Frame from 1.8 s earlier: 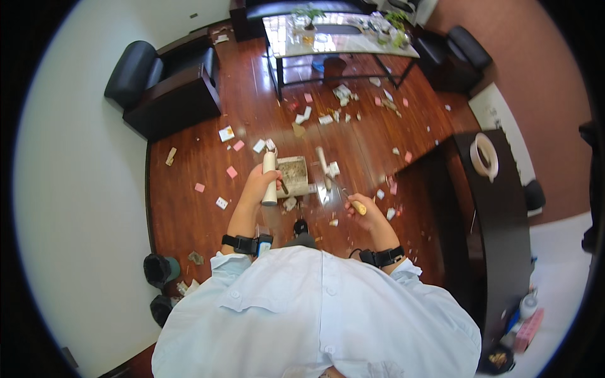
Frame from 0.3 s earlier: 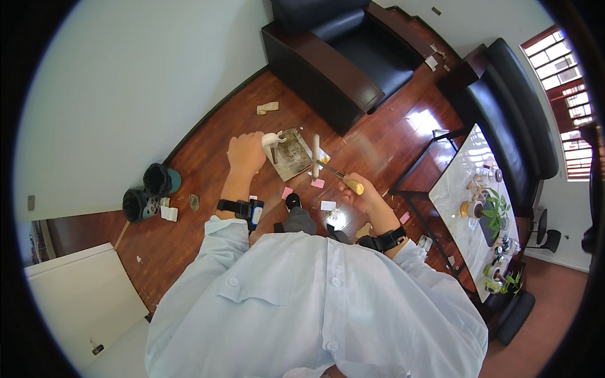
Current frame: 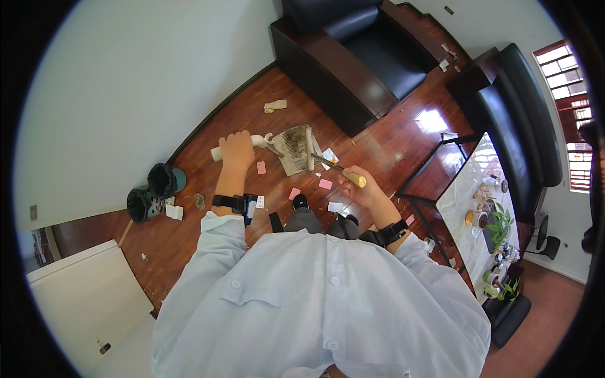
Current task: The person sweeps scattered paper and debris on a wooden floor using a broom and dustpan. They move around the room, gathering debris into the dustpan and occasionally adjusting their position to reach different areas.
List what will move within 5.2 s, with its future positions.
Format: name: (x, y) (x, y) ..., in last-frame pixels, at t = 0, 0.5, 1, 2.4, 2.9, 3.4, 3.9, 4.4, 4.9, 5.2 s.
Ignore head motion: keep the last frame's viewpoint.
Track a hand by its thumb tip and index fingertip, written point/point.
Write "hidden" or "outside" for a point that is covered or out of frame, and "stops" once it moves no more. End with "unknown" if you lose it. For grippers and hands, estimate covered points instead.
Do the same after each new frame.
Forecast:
broom with yellow handle tip: (322, 161) (366, 157) (457, 150) (471, 34) (452, 6) outside outside (442, 5) (446, 7) (453, 21)
long-handled cream dustpan: (291, 150) (303, 142) (303, 142) hidden hidden hidden hidden hidden hidden hidden
left hand: (245, 145)/(246, 139) (301, 126)/(297, 104) (438, 110)/(437, 107) (449, 14)/(451, 17) outside outside outside outside outside outside
right hand: (349, 168)/(346, 175) (379, 160)/(377, 165) (462, 155)/(458, 158) (476, 44)/(477, 45) (461, 13)/(461, 13) outside (449, 5)/(448, 5) (440, 6)/(439, 6) (445, 10)/(445, 10) (449, 22)/(448, 22)

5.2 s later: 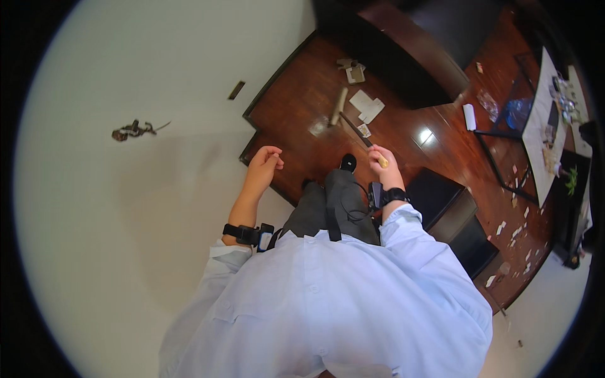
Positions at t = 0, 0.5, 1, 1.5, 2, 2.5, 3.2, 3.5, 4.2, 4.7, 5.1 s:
broom with yellow handle tip: (352, 126) (375, 120) (339, 68) (381, 117) (442, 153) (468, 173) (411, 157) (458, 164) (466, 181) (395, 210) (368, 225)
flattened white carton: (367, 106) (367, 106) (367, 106) (367, 106) (440, 163) (451, 175) stops
torn brown cardboard piece: (352, 70) (359, 72) (359, 72) (388, 109) (429, 147) (453, 166) stops
small printed card: (360, 70) (360, 70) (360, 70) (389, 99) (433, 131) (462, 157) stops
left hand: (276, 154)/(280, 152) (313, 122)/(316, 122) (295, 60)/(298, 61) (347, 71)/(350, 73) (387, 101)/(388, 104) (440, 131)/(439, 133) (437, 121)/(438, 122) (436, 115)/(436, 116) (482, 147)/(480, 150) (475, 182)/(472, 185) (485, 165)/(483, 168)
right hand: (375, 146)/(374, 148) (383, 137)/(382, 129) (350, 77)/(352, 76) (396, 148)/(396, 150) (446, 175)/(445, 176) (455, 188)/(454, 190) (422, 186)/(422, 185) (457, 187)/(457, 189) (450, 205)/(450, 207) (375, 211)/(373, 210) (367, 215)/(366, 216)

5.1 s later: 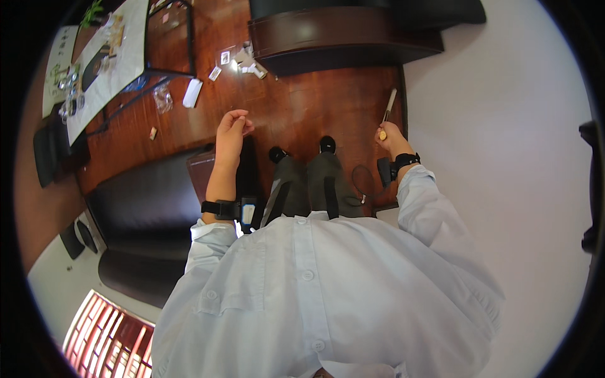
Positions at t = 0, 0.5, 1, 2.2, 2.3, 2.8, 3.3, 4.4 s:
broom with yellow handle tip: (387, 115) (304, 116) (238, 116) (218, 121) (226, 123) (212, 35) outside outside
flattened white carton: (251, 65) (251, 65) (241, 66) (203, 65) (203, 65) (211, 49) outside outside
torn brown cardboard piece: (246, 59) (246, 59) (246, 59) (246, 59) (246, 59) (246, 59) outside outside
small printed card: (215, 73) (215, 73) (215, 73) (215, 73) (215, 73) (212, 60) outside outside
left hand: (242, 117)/(246, 112) (204, 158)/(206, 153) (173, 166)/(175, 161) (192, 155)/(190, 150) (199, 157)/(197, 152) (160, 107)/(160, 103) (159, 81)/(160, 78) (158, 58)/(161, 56)
right hand: (380, 124)/(381, 124) (289, 137)/(293, 131) (227, 138)/(227, 135) (223, 110)/(227, 110) (230, 107)/(234, 107) (226, 7)/(227, 9) outside outside

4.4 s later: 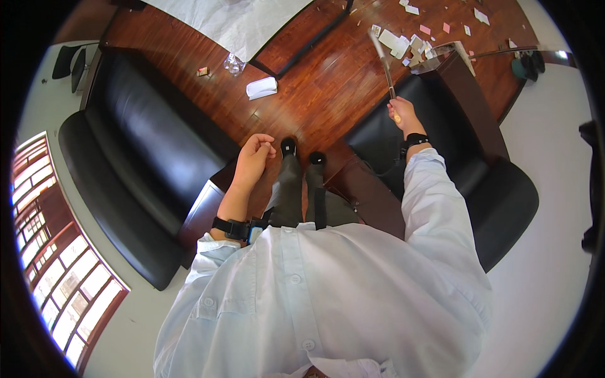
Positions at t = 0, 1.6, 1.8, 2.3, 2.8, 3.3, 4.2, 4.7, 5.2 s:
broom with yellow handle tip: (388, 74) (338, 84) (365, 51) (377, 11) (353, 65) (373, 6) (242, 105) (253, 92) (321, 90)
flattened white carton: (394, 43) (394, 43) (394, 43) (394, 1) stops
folded white paper packet: (262, 88) (262, 88) (262, 88) (262, 88) (262, 88) (262, 88) (262, 88) (265, 87) (294, 85)
left hand: (268, 144)/(272, 141) (309, 15)/(313, 18) outside outside outside outside (197, 117)/(201, 112) (231, 134)/(235, 130) (266, 77)/(271, 75)
right hand: (391, 100)/(393, 97) (322, 55)/(322, 53) (338, 24)/(337, 24) (349, 18)/(353, 19) (339, 52)/(338, 52) (380, 20)/(380, 21) (266, 105)/(270, 105) (269, 106)/(272, 107) (363, 87)/(366, 88)

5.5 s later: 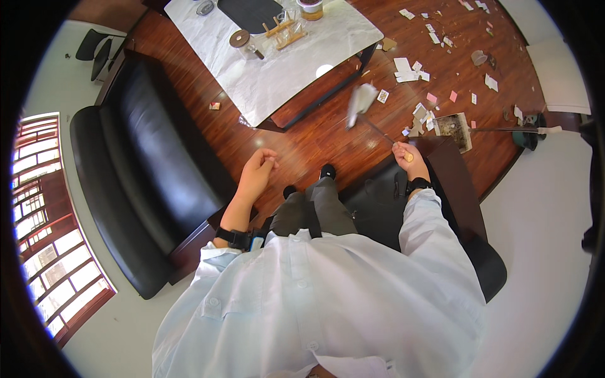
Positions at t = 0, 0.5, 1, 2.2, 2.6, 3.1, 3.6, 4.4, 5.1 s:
broom with yellow handle tip: (372, 126) (348, 134) (373, 118) (341, 83) (360, 75) (325, 112) (270, 177) (217, 159) (198, 106)
folded white paper packet: (365, 97) (417, 77) (417, 77) (417, 77) (417, 77) (417, 77) (417, 77) (417, 77) hidden
crumpled clear plastic wrapper: (245, 121) (245, 121) (245, 121) (245, 121) (245, 121) (245, 121) (245, 121) (245, 121) (236, 103)
left hand: (272, 159)/(275, 156) (288, 142)/(291, 140) (294, 144)/(297, 143) (306, 105)/(309, 104) (297, 129)/(300, 129) (286, 141)/(290, 140) (199, 170)/(202, 166) (151, 208)/(152, 204) (130, 163)/(131, 159)
right hand: (398, 143)/(398, 146) (377, 147)/(380, 149) (401, 134)/(401, 136) (362, 85)/(364, 87) (353, 93)/(353, 91) (337, 146)/(337, 144) (275, 178)/(275, 178) (209, 166)/(211, 162) (181, 118)/(185, 116)

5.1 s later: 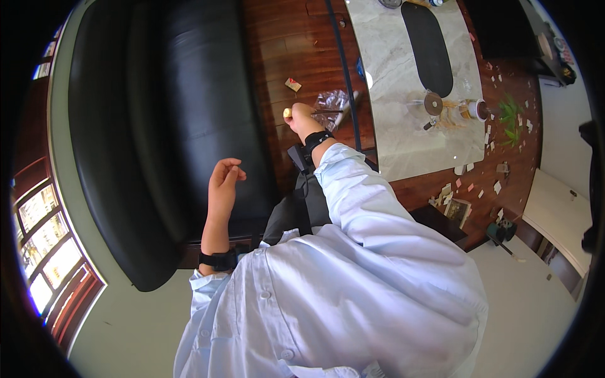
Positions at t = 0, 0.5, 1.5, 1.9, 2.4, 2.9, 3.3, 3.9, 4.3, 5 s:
broom with yellow handle tip: (328, 112) (321, 87) (281, 62) (287, 31) (293, 44) outside outside outside outside outside
crumpled clear plastic wrapper: (331, 107) (300, 82) (293, 60) (281, 12) (281, 12) outside outside stops
small orange and red box: (293, 84) (293, 84) (287, 78) (269, 50) (269, 50) outside outside stops
left hand: (236, 168)/(240, 163) (248, 121)/(253, 117) (203, 90)/(208, 87) (210, 77)/(215, 73) (238, 8)/(242, 5) (219, 11)/(222, 7) outside outside outside outside
right hand: (295, 107)/(299, 106) (315, 112)/(321, 110) (275, 66)/(278, 67) (291, 56)/(294, 53) (316, 47)/(317, 46) outside outside outside outside outside

